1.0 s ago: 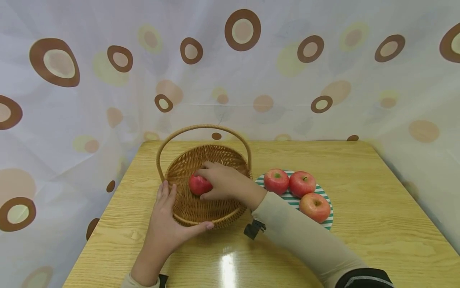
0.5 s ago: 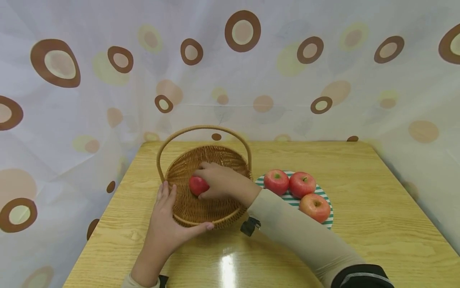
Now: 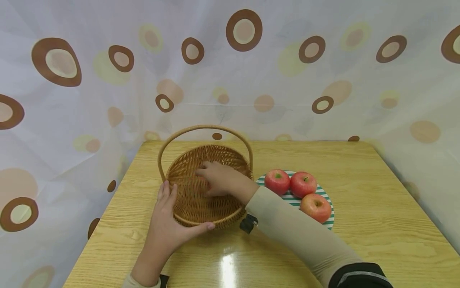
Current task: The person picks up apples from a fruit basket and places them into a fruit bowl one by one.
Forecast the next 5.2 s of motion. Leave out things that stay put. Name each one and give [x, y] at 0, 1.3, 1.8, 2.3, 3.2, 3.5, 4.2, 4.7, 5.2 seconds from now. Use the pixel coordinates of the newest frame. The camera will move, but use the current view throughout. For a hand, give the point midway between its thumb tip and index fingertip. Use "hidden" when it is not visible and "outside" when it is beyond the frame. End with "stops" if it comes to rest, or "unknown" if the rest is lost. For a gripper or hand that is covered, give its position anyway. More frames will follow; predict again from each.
red apple: hidden [215, 186] [215, 188] [213, 189] [213, 180] [217, 176] [234, 173] [247, 177] [261, 183]
right hand: [207, 183] [218, 184] [218, 185] [216, 187] [217, 179] [220, 177] [235, 177] [248, 179] [263, 186]

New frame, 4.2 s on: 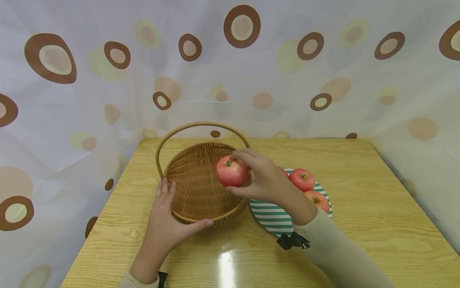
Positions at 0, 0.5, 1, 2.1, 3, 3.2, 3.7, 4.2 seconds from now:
red apple: [232, 171] [246, 174] [260, 180] [276, 192] [279, 199] [279, 201] stops
right hand: [234, 174] [246, 177] [261, 183] [276, 193] [280, 203] stops

